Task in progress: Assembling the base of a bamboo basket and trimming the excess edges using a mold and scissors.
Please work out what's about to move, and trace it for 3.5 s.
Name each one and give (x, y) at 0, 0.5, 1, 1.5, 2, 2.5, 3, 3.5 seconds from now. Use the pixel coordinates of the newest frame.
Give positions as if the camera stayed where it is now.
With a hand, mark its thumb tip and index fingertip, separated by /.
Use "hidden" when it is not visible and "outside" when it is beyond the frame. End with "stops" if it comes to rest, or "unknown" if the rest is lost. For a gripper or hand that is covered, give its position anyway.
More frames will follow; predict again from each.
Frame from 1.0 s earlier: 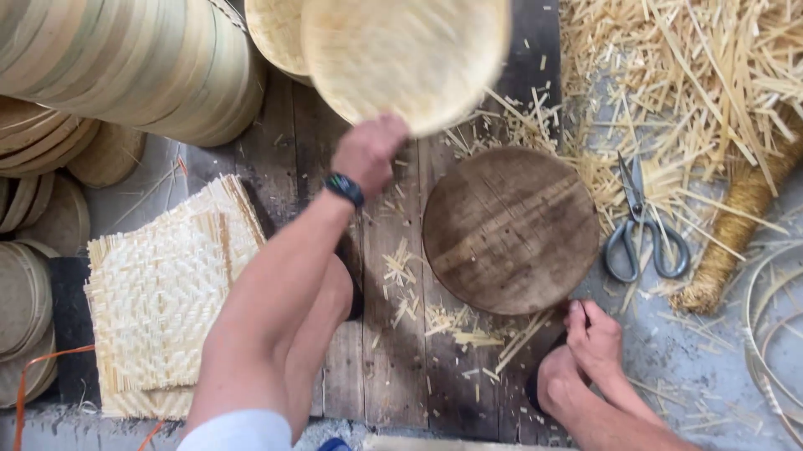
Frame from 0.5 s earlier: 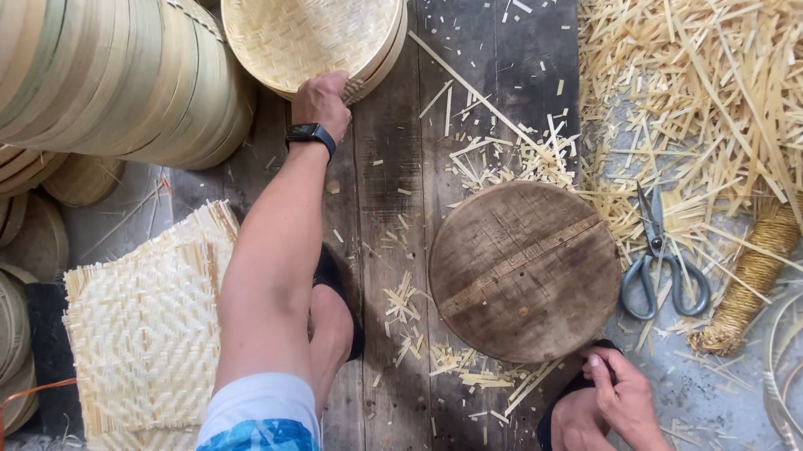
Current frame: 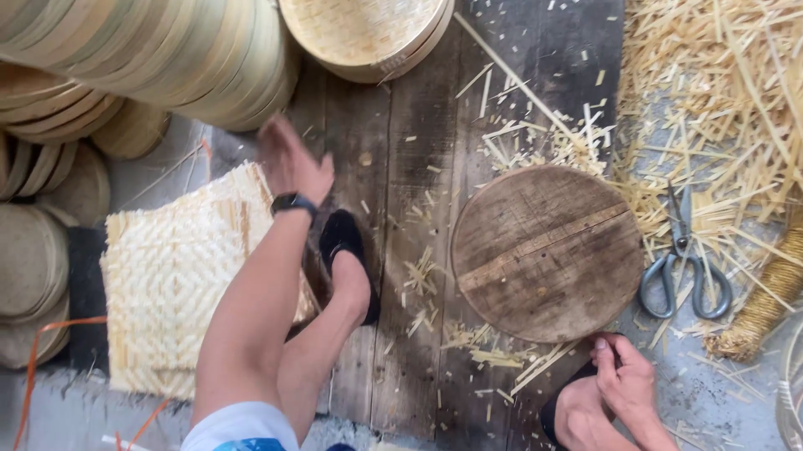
square woven bamboo mat: (179, 288) (179, 288) (169, 296) (195, 301) (414, 327) (554, 262) (557, 255) (579, 269)
left hand: (333, 159)/(280, 120) (273, 253)/(216, 246) (226, 270)/(216, 279) (204, 251)/(205, 255) (344, 356)/(341, 341) (479, 260)/(447, 226) (451, 231)/(437, 233) (503, 287)/(492, 288)
right hand: (599, 342)/(595, 335) (594, 329)/(594, 322) (596, 330)/(597, 328) (600, 331)/(599, 329) (631, 320)/(617, 315) (618, 287)/(619, 275) (536, 299)/(546, 258) (541, 302)/(546, 262)

